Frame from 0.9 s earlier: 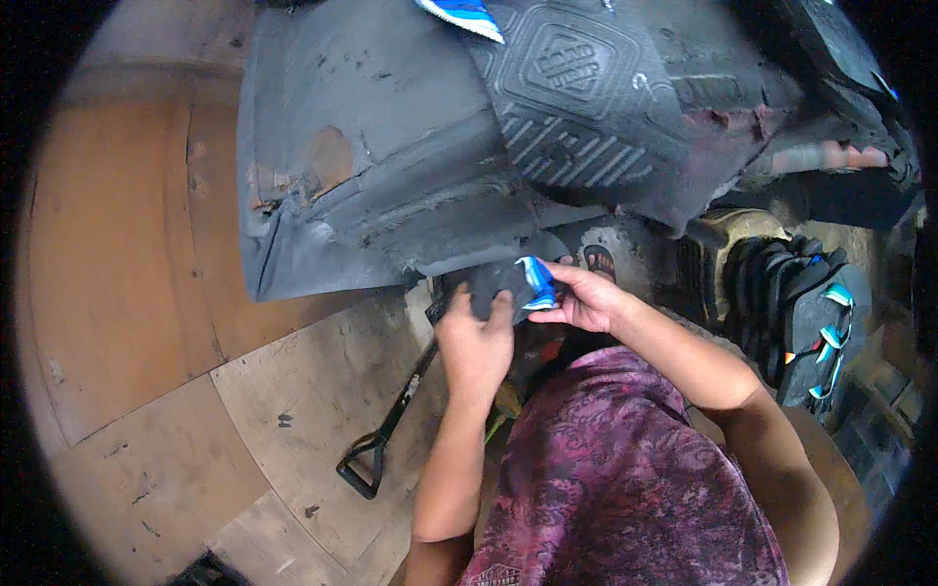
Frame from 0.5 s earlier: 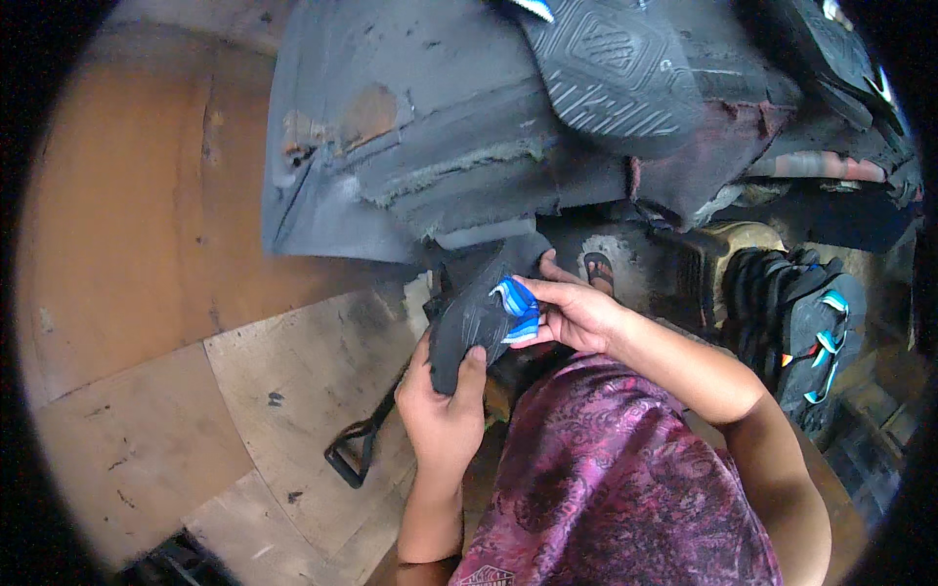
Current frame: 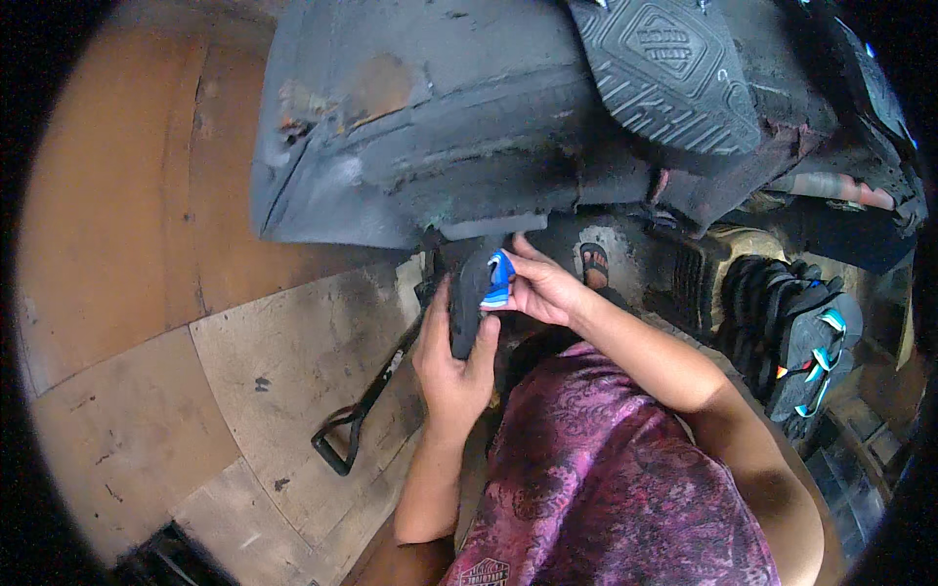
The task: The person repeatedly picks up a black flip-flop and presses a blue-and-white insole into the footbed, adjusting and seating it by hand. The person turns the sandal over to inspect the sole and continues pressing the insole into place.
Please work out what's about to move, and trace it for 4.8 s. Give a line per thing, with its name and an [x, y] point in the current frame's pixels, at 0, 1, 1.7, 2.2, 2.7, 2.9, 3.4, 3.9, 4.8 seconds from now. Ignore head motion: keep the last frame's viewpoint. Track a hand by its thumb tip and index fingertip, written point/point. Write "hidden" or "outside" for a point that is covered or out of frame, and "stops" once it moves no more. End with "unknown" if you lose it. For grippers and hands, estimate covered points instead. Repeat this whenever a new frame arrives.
black flip-flop with blue-and-white straps: [473, 287] [476, 301] [509, 322] [511, 316] [540, 301] [530, 303] [522, 330] [556, 305] [521, 330]
left hand: [495, 319]/[450, 282] [435, 345]/[429, 318] [511, 400]/[477, 364] [540, 313]/[497, 260] [552, 270]/[533, 225] [552, 323]/[520, 276] [525, 288]/[494, 247] [553, 262]/[531, 223] [535, 288]/[507, 237]
right hand: [503, 252]/[489, 236] [511, 277]/[572, 248] [536, 298]/[558, 233] [516, 301]/[530, 226] [541, 241]/[532, 227] [532, 295]/[535, 231] [512, 267]/[495, 256] [547, 231]/[536, 231] [524, 246]/[507, 246]

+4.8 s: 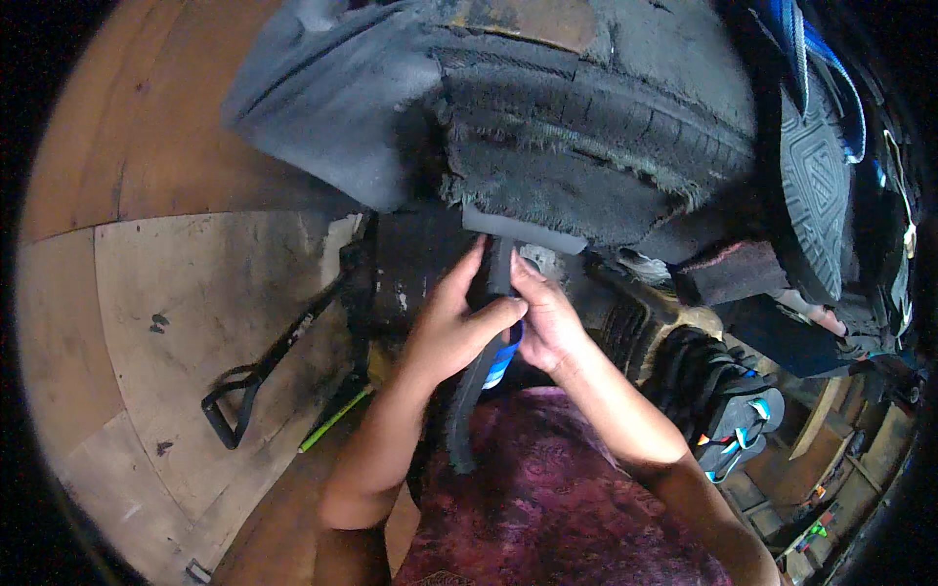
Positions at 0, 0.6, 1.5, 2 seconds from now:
black flip-flop with blue-and-white straps: [484, 344] [522, 322] [518, 318] [506, 317]
left hand: [519, 307]/[498, 239] [523, 346]/[522, 278] [535, 264]/[531, 239] [507, 309]/[497, 268]
right hand: [515, 255]/[491, 247] [522, 291]/[549, 246] [539, 237]/[525, 231] [480, 363]/[508, 270]

